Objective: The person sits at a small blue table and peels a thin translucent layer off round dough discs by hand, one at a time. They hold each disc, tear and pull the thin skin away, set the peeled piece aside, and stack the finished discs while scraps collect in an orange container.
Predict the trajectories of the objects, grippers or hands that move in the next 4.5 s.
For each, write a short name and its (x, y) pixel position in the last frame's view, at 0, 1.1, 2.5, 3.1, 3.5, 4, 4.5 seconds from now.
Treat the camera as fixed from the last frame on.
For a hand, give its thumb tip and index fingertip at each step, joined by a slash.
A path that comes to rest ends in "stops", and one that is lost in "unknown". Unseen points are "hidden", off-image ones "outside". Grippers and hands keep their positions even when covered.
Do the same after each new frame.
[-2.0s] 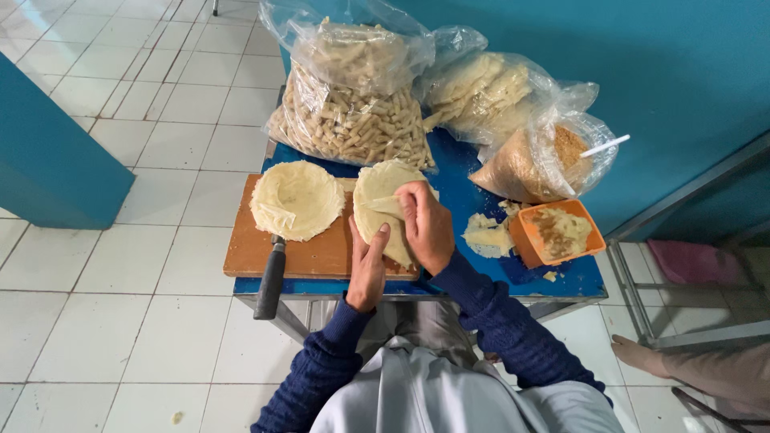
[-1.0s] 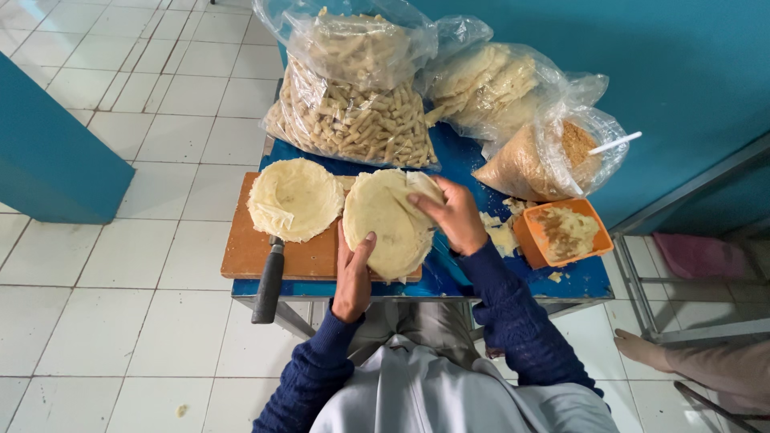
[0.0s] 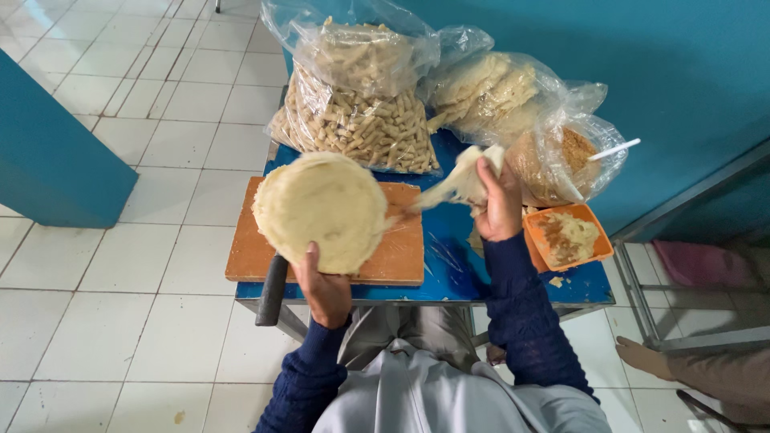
thick stack of round dough wrappers: (322, 213) (306, 207) (408, 191) (417, 196) (414, 199) (407, 203) (404, 207)
thin translucent dough sheet: (467, 179) (414, 230) hidden hidden hidden hidden hidden
left hand: (309, 246)/(298, 221) (296, 254)/(283, 224) (354, 202)/(387, 180) (363, 206)/(399, 184) (412, 227)/(389, 188) (412, 224)/(389, 186) (399, 230)/(381, 188)
right hand: (484, 162)/(478, 150) (412, 219)/(400, 214) (415, 253)/(419, 207) (423, 233)/(425, 218) (429, 221)/(433, 218) (444, 195)/(439, 198) (437, 186)/(435, 192)

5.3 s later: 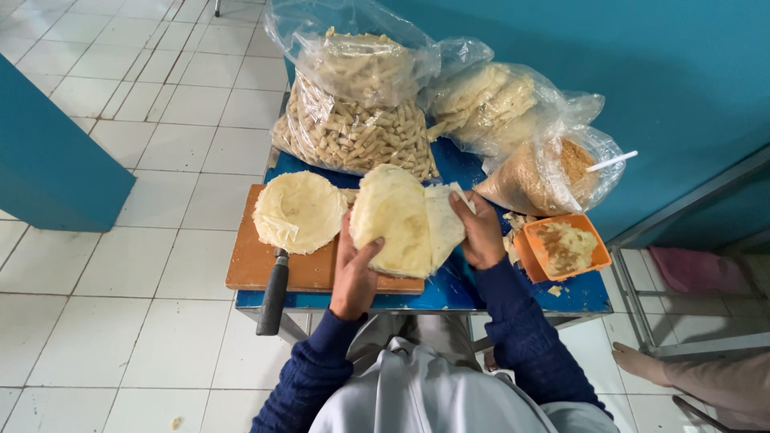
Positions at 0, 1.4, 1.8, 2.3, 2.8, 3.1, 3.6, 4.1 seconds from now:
thick stack of round dough wrappers: (392, 221) (302, 202) (315, 199) (242, 214) (196, 208) (208, 172) (212, 183) (325, 203)
small concave stack of dough wrappers: (298, 212) hidden hidden (321, 210) (306, 204) (309, 190) (348, 161) (467, 157)
thin translucent dough sheet: (444, 219) (393, 225) stops
left hand: (381, 243)/(367, 201) (275, 234)/(279, 204) (269, 233)/(286, 197) (199, 259)/(210, 212) (153, 261)/(157, 211) (169, 227)/(173, 181) (166, 234)/(175, 185) (280, 221)/(299, 192)
right hand: (452, 192)/(447, 195) (383, 264)/(376, 238) (372, 242)/(360, 215) (304, 206)/(320, 150) (305, 184)/(321, 154) (305, 165)/(322, 137) (373, 160)/(372, 138) (472, 137)/(479, 118)

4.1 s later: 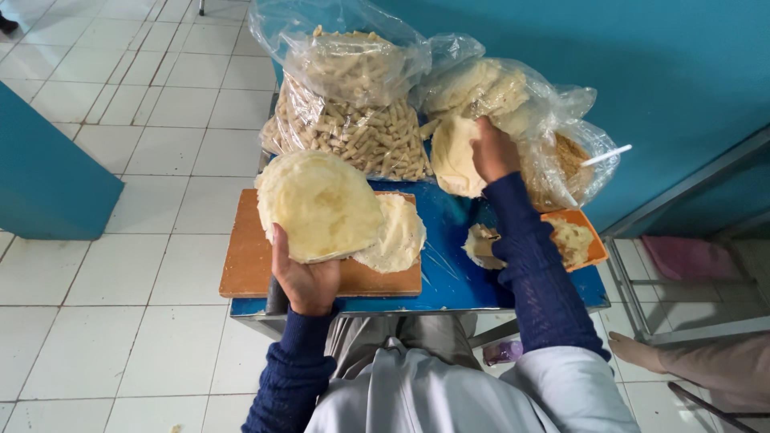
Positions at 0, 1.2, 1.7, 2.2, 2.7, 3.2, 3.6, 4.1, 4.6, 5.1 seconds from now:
thick stack of round dough wrappers: (319, 206) (363, 209) (377, 210) (386, 210) (388, 213) (385, 211) (385, 219) (370, 225) (334, 219) (287, 207)
thin translucent dough sheet: hidden hidden hidden hidden (404, 240) (389, 225) (410, 221) (412, 228) (467, 206) (387, 228)
left hand: (273, 226)/(292, 195) (317, 220)/(352, 193) (386, 246)/(364, 196) (388, 242)/(370, 195) (400, 256)/(372, 193) (381, 231)/(363, 191) (373, 237)/(357, 193) (345, 237)/(338, 198) (298, 233)/(312, 204) (255, 240)/(259, 204)
right hand: (465, 134)/(471, 114) (380, 244)/(381, 232) (393, 235)/(396, 232) (402, 251)/(406, 242) (413, 219)/(419, 218) (388, 242)/(396, 211) (417, 204)/(413, 207) (435, 215)/(420, 215) (500, 196)/(489, 190) (391, 255)/(372, 235)

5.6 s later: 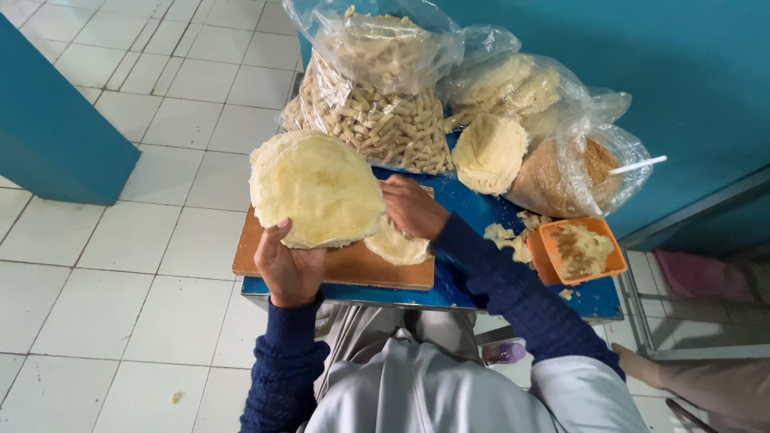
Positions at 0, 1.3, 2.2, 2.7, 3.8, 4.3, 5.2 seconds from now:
thick stack of round dough wrappers: (315, 190) (354, 203) (389, 198) (391, 198) (397, 202) (395, 202) (405, 207)
left hand: (284, 222)/(289, 186) (327, 232)/(336, 198) (396, 233)/(373, 186) (388, 229)/(373, 184) (405, 233)/(387, 186) (397, 231)/(380, 184) (417, 254)/(358, 167)
right hand: (375, 210)/(360, 200) (411, 202)/(402, 169) (407, 227)/(405, 221) (402, 238)/(403, 224) (419, 227)/(412, 214) (422, 241)/(423, 236) (415, 234)/(421, 227)

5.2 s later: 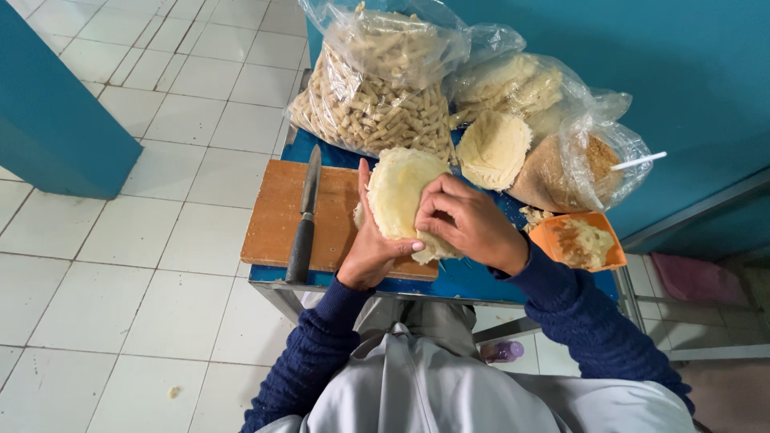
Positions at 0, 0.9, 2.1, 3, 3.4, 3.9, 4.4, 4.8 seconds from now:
thick stack of round dough wrappers: (410, 201) (420, 207) (405, 228) (346, 228) (294, 202) (357, 190) (374, 194) (379, 199)
thin translucent dough sheet: (410, 208) (421, 208) (436, 211) (479, 182) (397, 212) (403, 222) stops
left hand: (421, 246)/(364, 161) (428, 248)/(363, 165) (400, 263)/(372, 174) (325, 240)/(304, 187) (255, 222)/(269, 191) (316, 213)/(341, 185) (371, 226)/(351, 193) (380, 224)/(377, 194)
right hand: (420, 227)/(426, 220) (428, 233)/(431, 232) (446, 186)/(445, 191) (512, 163)/(500, 161) (391, 235)/(383, 221) (411, 224)/(412, 201) (402, 203)/(404, 200) (396, 197)/(403, 183)

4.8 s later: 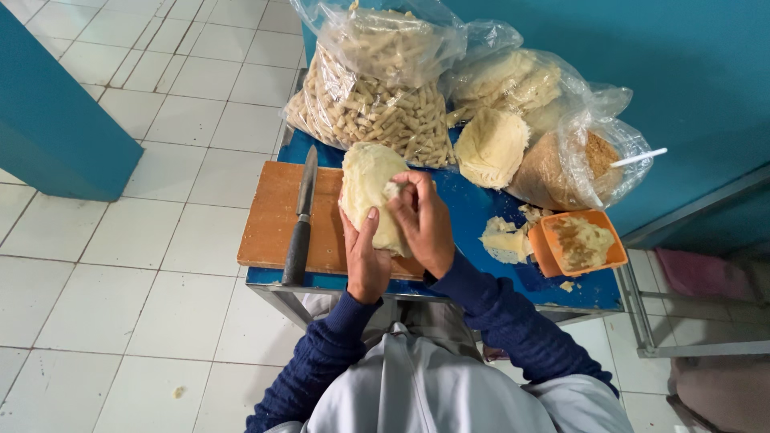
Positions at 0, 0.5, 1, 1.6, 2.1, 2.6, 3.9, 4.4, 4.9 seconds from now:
thick stack of round dough wrappers: (377, 198) (385, 209) (387, 212) (377, 222) (314, 202) (306, 193) (401, 203) stops
thin translucent dough sheet: (390, 191) (404, 197) (406, 199) (434, 209) (463, 203) (400, 214) hidden hidden hidden
left hand: (378, 223)/(375, 194) (373, 231)/(370, 194) (371, 223)/(359, 186) (341, 223)/(351, 195) (267, 214)/(287, 185) (264, 214)/(276, 184) outside/(198, 422) unknown
right hand: (394, 196)/(400, 182) (417, 188)/(415, 185) (407, 197)/(410, 183) (447, 192)/(436, 186) (486, 185)/(469, 181) (405, 241)/(388, 219) (446, 201)/(431, 182) (446, 203)/(436, 177) (449, 203)/(436, 177)

